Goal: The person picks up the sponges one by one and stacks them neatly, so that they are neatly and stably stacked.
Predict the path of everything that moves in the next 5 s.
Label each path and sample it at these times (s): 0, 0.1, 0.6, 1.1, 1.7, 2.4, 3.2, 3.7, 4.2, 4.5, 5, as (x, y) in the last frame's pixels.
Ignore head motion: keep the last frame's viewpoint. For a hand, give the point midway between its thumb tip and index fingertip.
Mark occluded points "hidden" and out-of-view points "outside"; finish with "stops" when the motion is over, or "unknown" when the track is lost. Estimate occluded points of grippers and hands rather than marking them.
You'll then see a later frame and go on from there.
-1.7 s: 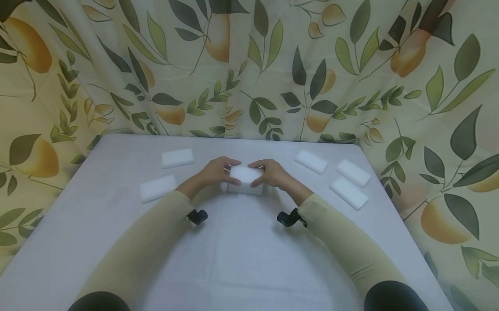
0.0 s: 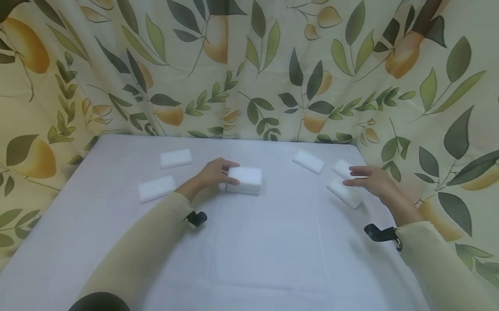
white rectangular sponge: (345, 193) (345, 193) (345, 193) (345, 192) (344, 192) (337, 190) (320, 177) (307, 171) (294, 166) (285, 164) (273, 162)
right hand: (353, 174) (358, 178) (362, 189) (357, 191) (355, 193) (348, 189) (331, 177) (318, 170) (304, 165) (297, 164) (285, 162)

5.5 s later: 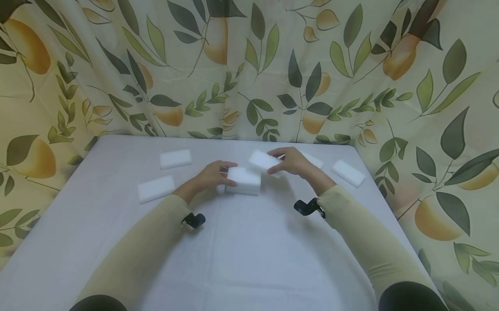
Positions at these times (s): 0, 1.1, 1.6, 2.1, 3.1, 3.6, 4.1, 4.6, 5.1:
white rectangular sponge: (265, 162) (248, 168) (244, 171) stops
right hand: (277, 162) (261, 168) (257, 171) (256, 172) (256, 172) (264, 167) (306, 152) (346, 156) (357, 167)

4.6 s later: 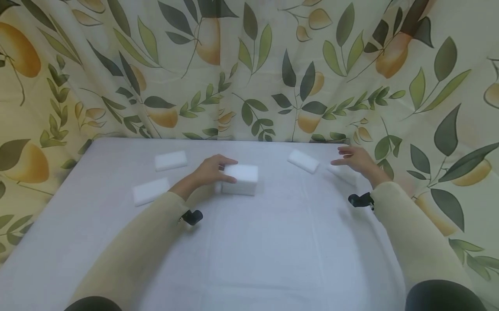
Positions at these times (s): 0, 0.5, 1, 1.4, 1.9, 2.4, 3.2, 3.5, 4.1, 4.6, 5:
white rectangular sponge: (342, 173) (342, 173) (342, 170) (343, 170) (342, 171) (341, 170) (335, 161) (329, 156) (316, 151) (304, 149) (293, 153)
right hand: (341, 155) (353, 165) (352, 170) (353, 170) (352, 170) (351, 167) (344, 158) (338, 154) (325, 151) (312, 149) (302, 152)

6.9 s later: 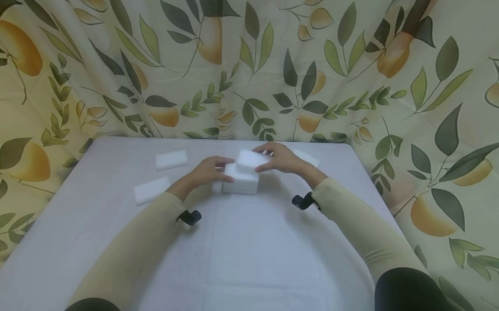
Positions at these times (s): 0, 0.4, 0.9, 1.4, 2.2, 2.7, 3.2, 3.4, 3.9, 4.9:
white rectangular sponge: (253, 161) (248, 163) (243, 165) stops
right hand: (263, 160) (258, 162) (253, 165) (252, 167) (251, 168) (251, 168) (253, 166) (259, 160) (295, 146) (316, 159)

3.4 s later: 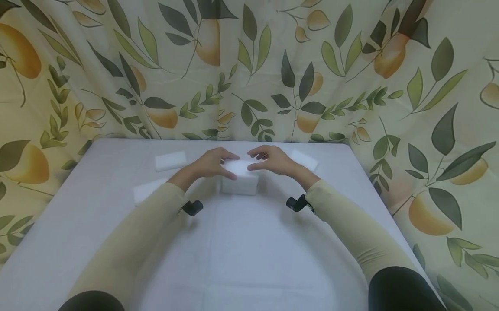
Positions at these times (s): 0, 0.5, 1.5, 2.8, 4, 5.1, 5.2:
white rectangular sponge: (304, 160) (304, 160) (301, 160) (298, 160) (279, 153) (262, 155) (260, 155)
right hand: (257, 161) (294, 147) (314, 159) (309, 159) (290, 153) (273, 154) (271, 155)

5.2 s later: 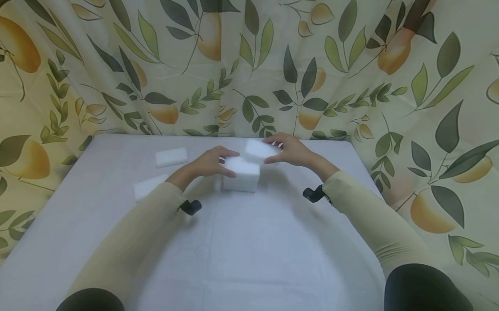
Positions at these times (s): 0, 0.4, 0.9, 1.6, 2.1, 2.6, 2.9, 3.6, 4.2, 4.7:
white rectangular sponge: (262, 152) (256, 154) (248, 157) (243, 159) stops
left hand: (246, 165) (245, 164) (243, 163) (242, 163) (241, 163) (243, 161) (244, 160) (235, 159) (169, 174) (165, 184)
right hand: (272, 152) (267, 155) (260, 157) (254, 161) (253, 161) (252, 162) (253, 162) (257, 162) unknown

